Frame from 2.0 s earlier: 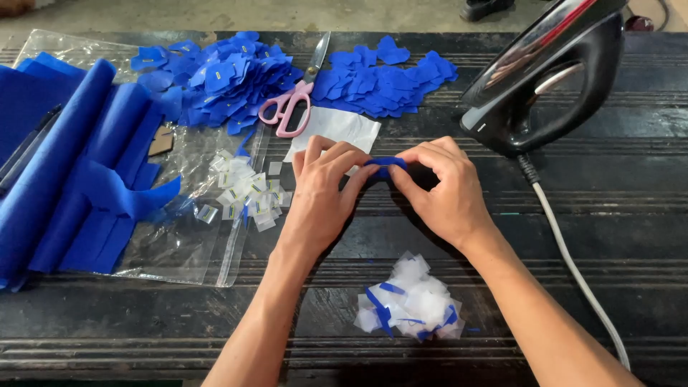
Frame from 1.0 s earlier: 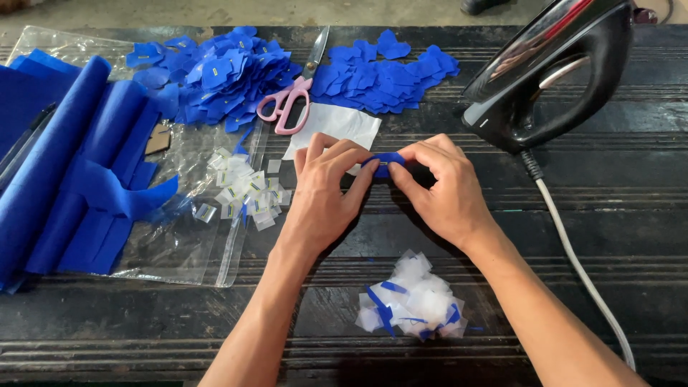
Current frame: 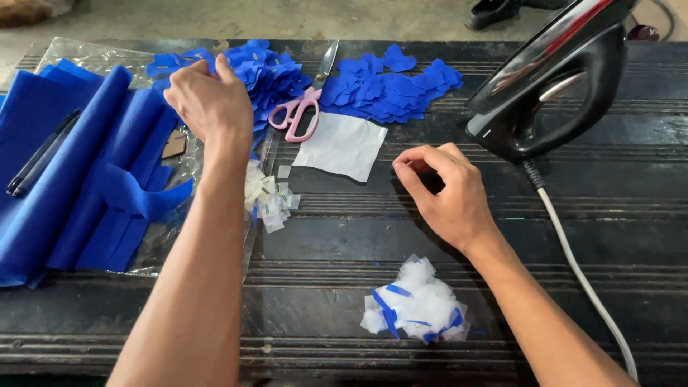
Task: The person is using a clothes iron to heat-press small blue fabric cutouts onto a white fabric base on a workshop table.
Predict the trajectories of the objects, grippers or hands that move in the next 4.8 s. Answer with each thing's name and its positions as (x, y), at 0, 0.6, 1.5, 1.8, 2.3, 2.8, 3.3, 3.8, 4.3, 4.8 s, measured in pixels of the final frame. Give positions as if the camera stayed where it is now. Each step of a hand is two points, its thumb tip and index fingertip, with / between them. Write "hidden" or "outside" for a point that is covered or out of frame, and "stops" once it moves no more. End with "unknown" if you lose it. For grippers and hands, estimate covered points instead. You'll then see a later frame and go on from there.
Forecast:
blue fabric cutout: (218, 68) (231, 77) stops
blue fabric cutout: hidden hidden (401, 138) (404, 157) (398, 165) (397, 171) (399, 176) (396, 171) stops
left hand: (217, 59)/(227, 91) (352, 140)/(362, 124) (365, 158)/(370, 144) (383, 173)/(403, 159) (386, 175)/(396, 178) (382, 179)/(398, 177) (384, 176)/(401, 172) (382, 181)/(400, 178) (358, 175)/(374, 170) (282, 198)/(264, 186)
right hand: (399, 167)/(397, 168) (399, 163)/(399, 155) (401, 171)/(394, 153) (416, 167)/(410, 156) (421, 164)/(404, 151) (418, 174)/(408, 170) (412, 177)/(405, 179) (416, 177)/(403, 175) (415, 168)/(402, 171) (403, 173)/(397, 173)

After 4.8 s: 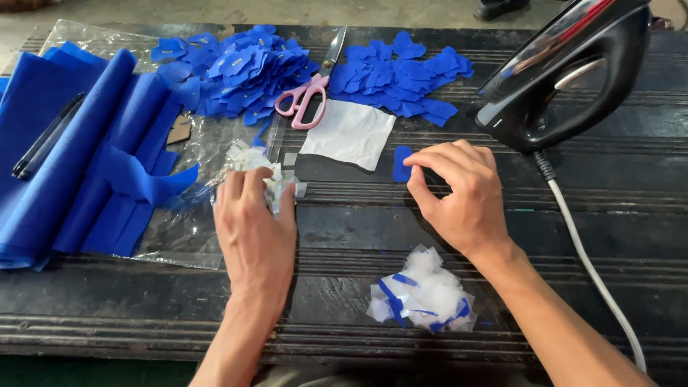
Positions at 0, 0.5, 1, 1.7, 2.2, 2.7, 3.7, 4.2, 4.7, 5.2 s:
small clear transfer label: hidden hidden hidden hidden (292, 170) (403, 151) (422, 152) (413, 147) stops
left hand: (288, 188)/(271, 176) (295, 159)/(290, 162) (292, 219)/(284, 191) (299, 181)/(276, 140) (300, 182)/(291, 168) (403, 163)/(404, 143) (418, 153)/(426, 141) (410, 157)/(408, 141) (404, 152)/(406, 147) (406, 154)/(413, 142)
right hand: (413, 164)/(406, 164) (413, 166)/(406, 166) (413, 169)/(405, 171) (415, 168)/(406, 171) (416, 168)/(407, 170) (411, 156)/(410, 164) (424, 155)/(423, 152) (417, 153)/(421, 152) (421, 152)/(423, 152) (414, 155)/(423, 144)

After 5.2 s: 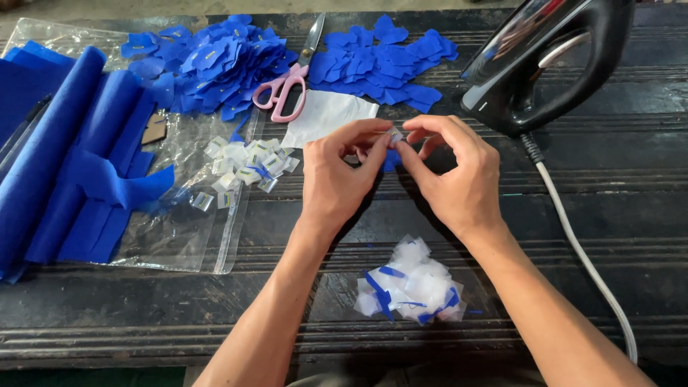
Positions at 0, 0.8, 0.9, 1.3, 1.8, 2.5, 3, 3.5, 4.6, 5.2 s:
small clear transfer label: (394, 135) (399, 131) (406, 128) (389, 147) (384, 153) stops
left hand: (386, 140)/(392, 127) (371, 126)/(380, 119) (366, 119)/(375, 111) (383, 165)/(380, 133) (381, 164)/(380, 141) stops
right hand: (394, 141)/(403, 129) (399, 140)/(401, 136) (406, 137)/(407, 132) (390, 153)/(393, 147) (391, 156)/(390, 144) (390, 154)/(388, 141) (386, 155)/(389, 139) stops

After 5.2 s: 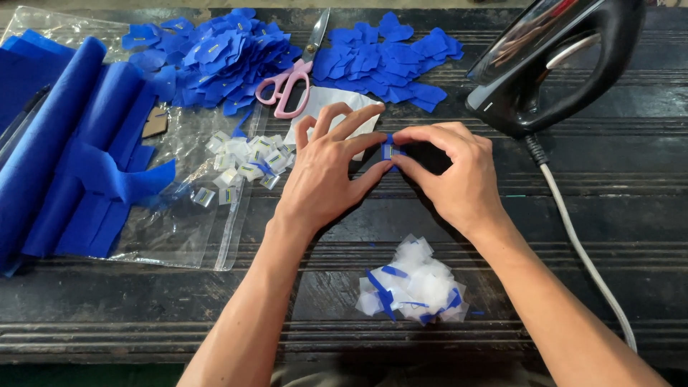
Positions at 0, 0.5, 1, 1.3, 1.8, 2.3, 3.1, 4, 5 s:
white pressing cloth: (330, 111) (330, 111) (330, 111) (330, 111) (330, 111) (330, 111) (330, 111) (343, 115) (384, 147)
left hand: (390, 165)/(387, 142) (389, 166)/(387, 143) (390, 165)/(386, 143) (390, 164)/(388, 142) (389, 165)/(387, 142) (390, 166)/(388, 144) (389, 164)/(387, 142) (348, 173)/(368, 115) (363, 132)/(359, 130)
right hand: (394, 155)/(396, 135) (394, 154)/(396, 135) (394, 155)/(397, 132) (394, 155)/(397, 134) (395, 155)/(396, 133) (395, 156)/(396, 133) (395, 155)/(396, 132) (399, 158)/(402, 134) (433, 119)/(408, 129)

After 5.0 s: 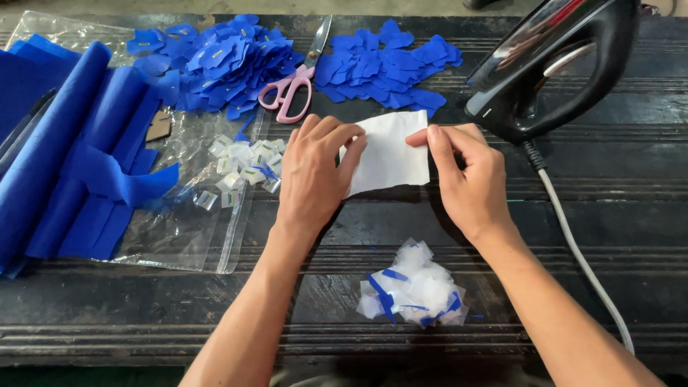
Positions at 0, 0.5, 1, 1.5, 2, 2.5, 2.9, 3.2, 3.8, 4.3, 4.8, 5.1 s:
black clothes iron: (550, 65) (550, 65) (550, 65) (550, 65) (557, 54) (537, 55) (477, 126) (499, 150) (502, 157) (497, 168) stops
left hand: (365, 138)/(361, 136) (371, 149)/(367, 150) (372, 150)/(369, 149) (370, 146)/(366, 146) (367, 139)/(362, 136) (366, 139)/(360, 139) stops
right hand: (433, 126)/(409, 136) (438, 126)/(416, 139) (418, 165)/(422, 153) (459, 133)/(475, 116) (573, 73)/(590, 84) (569, 26)/(584, 45) (454, 79)/(488, 100) (456, 119)/(517, 104) (466, 132)/(525, 110) (461, 149)/(514, 126) (463, 153)/(509, 133) (467, 155)/(512, 129)

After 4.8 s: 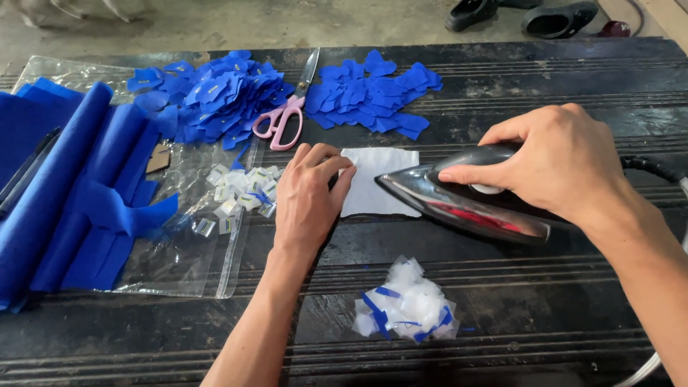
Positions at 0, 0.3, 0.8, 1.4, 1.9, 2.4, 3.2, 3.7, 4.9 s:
black clothes iron: (476, 189) (477, 188) (472, 183) (471, 190) (498, 125) (521, 79) (521, 77) (528, 73) (528, 73)
white pressing cloth: (375, 184) (375, 183) (375, 183) (375, 183) (379, 181) (379, 181) (377, 182) (385, 178) (384, 166)
left hand: (354, 166)/(349, 168) (354, 167)/(349, 167) (353, 167)/(348, 167) (354, 166)/(349, 166) (353, 166)/(348, 168) (352, 166)/(348, 167) (351, 163)/(348, 152) (403, 224)/(386, 161) (392, 192)/(382, 177)
right hand: (444, 174)/(486, 153) (447, 175)/(488, 149) (446, 169)/(487, 141) (446, 178)/(484, 151) (513, 80)/(536, 119) (572, 65)/(558, 83) (568, 87)/(575, 116) (433, 170)/(445, 179) (419, 171)/(427, 187)

